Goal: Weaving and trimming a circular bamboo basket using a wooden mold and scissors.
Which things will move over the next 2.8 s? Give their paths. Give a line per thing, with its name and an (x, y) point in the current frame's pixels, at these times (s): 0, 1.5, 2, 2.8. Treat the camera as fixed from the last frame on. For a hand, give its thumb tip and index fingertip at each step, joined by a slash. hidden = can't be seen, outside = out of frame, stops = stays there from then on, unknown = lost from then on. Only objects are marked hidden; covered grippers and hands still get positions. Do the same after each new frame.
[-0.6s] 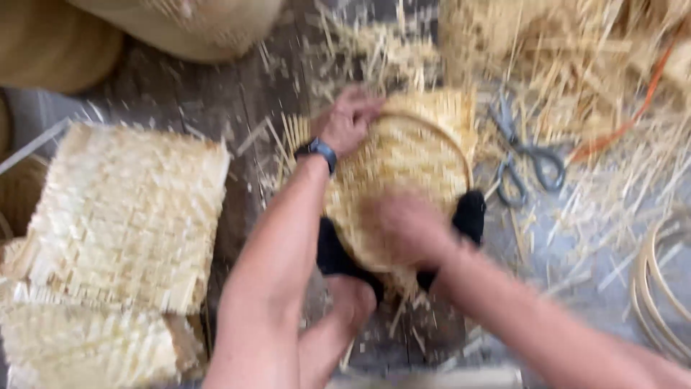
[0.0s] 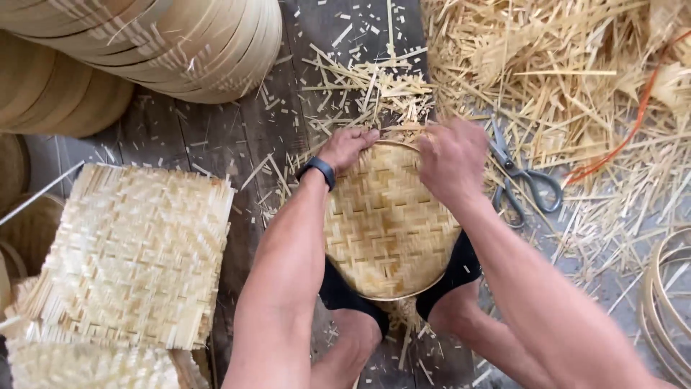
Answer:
round woven bamboo basket with hoop rim: (389, 220) (384, 205) (378, 210) (410, 233)
left hand: (378, 129)/(373, 143) (322, 170)/(309, 151) (279, 224)/(276, 218) (262, 205)/(308, 201)
right hand: (413, 136)/(420, 137) (361, 303)/(342, 275) (558, 248)/(576, 233) (522, 203)/(479, 203)

